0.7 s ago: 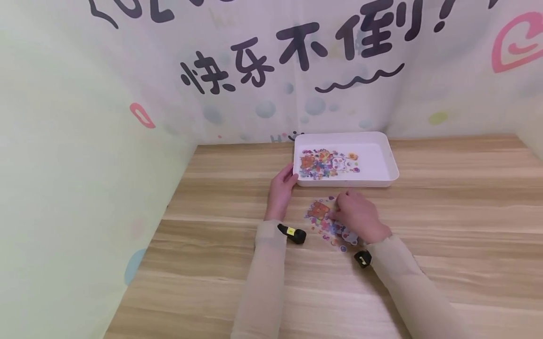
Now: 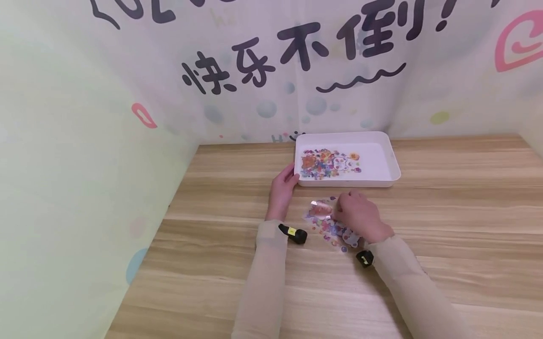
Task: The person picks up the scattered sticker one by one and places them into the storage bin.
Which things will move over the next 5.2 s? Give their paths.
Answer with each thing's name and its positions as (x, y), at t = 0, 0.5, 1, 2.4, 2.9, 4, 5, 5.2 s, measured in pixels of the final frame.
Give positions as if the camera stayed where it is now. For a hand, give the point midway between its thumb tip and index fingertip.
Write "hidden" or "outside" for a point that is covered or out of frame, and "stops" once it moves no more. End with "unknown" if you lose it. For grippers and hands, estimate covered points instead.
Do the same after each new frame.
right hand: (336, 215) (337, 211) (339, 212) (342, 206) (341, 204) (342, 206) (345, 204) (346, 204)

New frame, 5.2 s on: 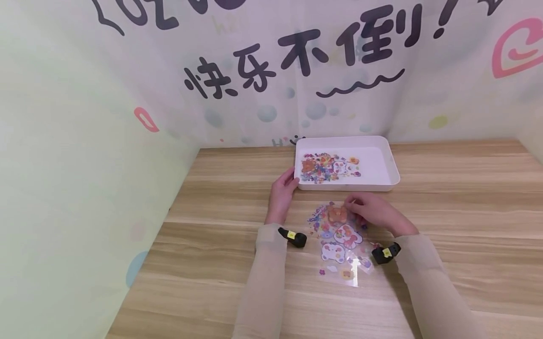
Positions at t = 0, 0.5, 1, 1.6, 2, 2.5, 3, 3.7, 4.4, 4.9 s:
clear sticker sheet with brown and white bears: (338, 240) (335, 236) (340, 231) (341, 227) (341, 221) (336, 218) (333, 200) (331, 185) (337, 174) (337, 165)
right hand: (345, 207) (349, 204) (353, 202) (354, 200) (356, 196) (358, 194) (363, 185) (365, 178) (369, 169) (372, 161)

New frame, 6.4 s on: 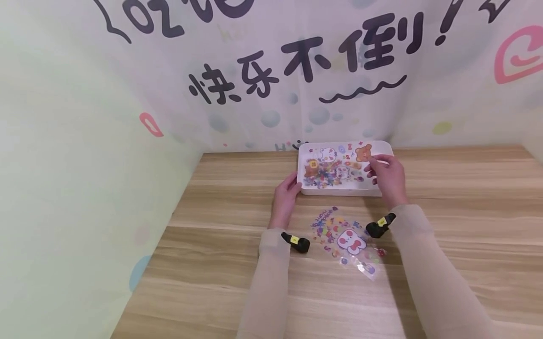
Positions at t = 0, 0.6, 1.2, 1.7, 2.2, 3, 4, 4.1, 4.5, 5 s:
clear sticker sheet with brown and white bears: (339, 155) (337, 159) (336, 162) (335, 165) (335, 167) (335, 165) (333, 168) stops
right hand: (371, 157) (368, 159) (366, 161) (363, 163) (360, 168) (361, 171) (359, 175) stops

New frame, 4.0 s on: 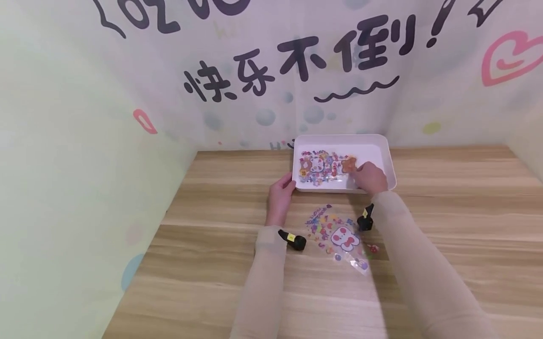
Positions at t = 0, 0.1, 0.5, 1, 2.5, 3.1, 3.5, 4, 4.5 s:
right hand: (353, 173) (354, 173) (357, 174) (354, 175) (340, 207) (327, 216) (316, 215) (315, 219) (318, 219)

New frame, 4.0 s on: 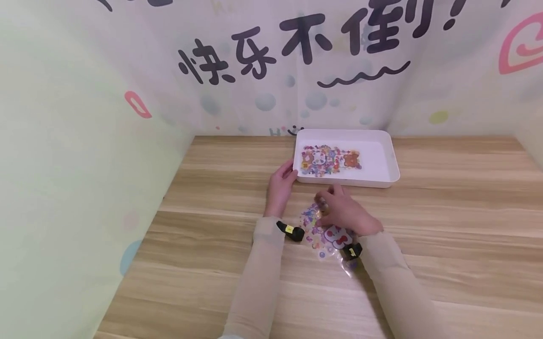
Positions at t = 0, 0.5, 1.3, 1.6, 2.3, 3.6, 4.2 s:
clear sticker sheet with white and pink bunny: (335, 232) (336, 232) (339, 228) (338, 232) (342, 236) (341, 219) (331, 201)
right hand: (314, 212) (317, 212) (323, 204) (328, 201) (338, 200) (356, 186) (358, 181)

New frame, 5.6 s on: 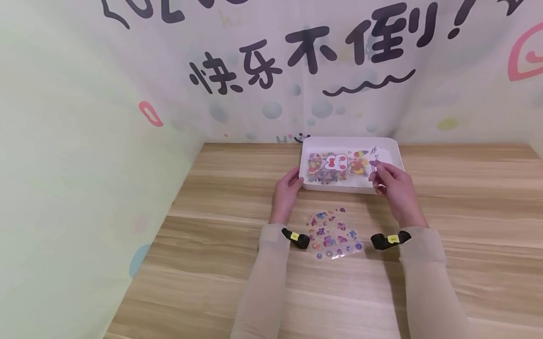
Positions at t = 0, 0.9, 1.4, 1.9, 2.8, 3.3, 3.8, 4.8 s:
right hand: (374, 166) (367, 158) (363, 160) (358, 163) (357, 164) (363, 160) (364, 159) (358, 163)

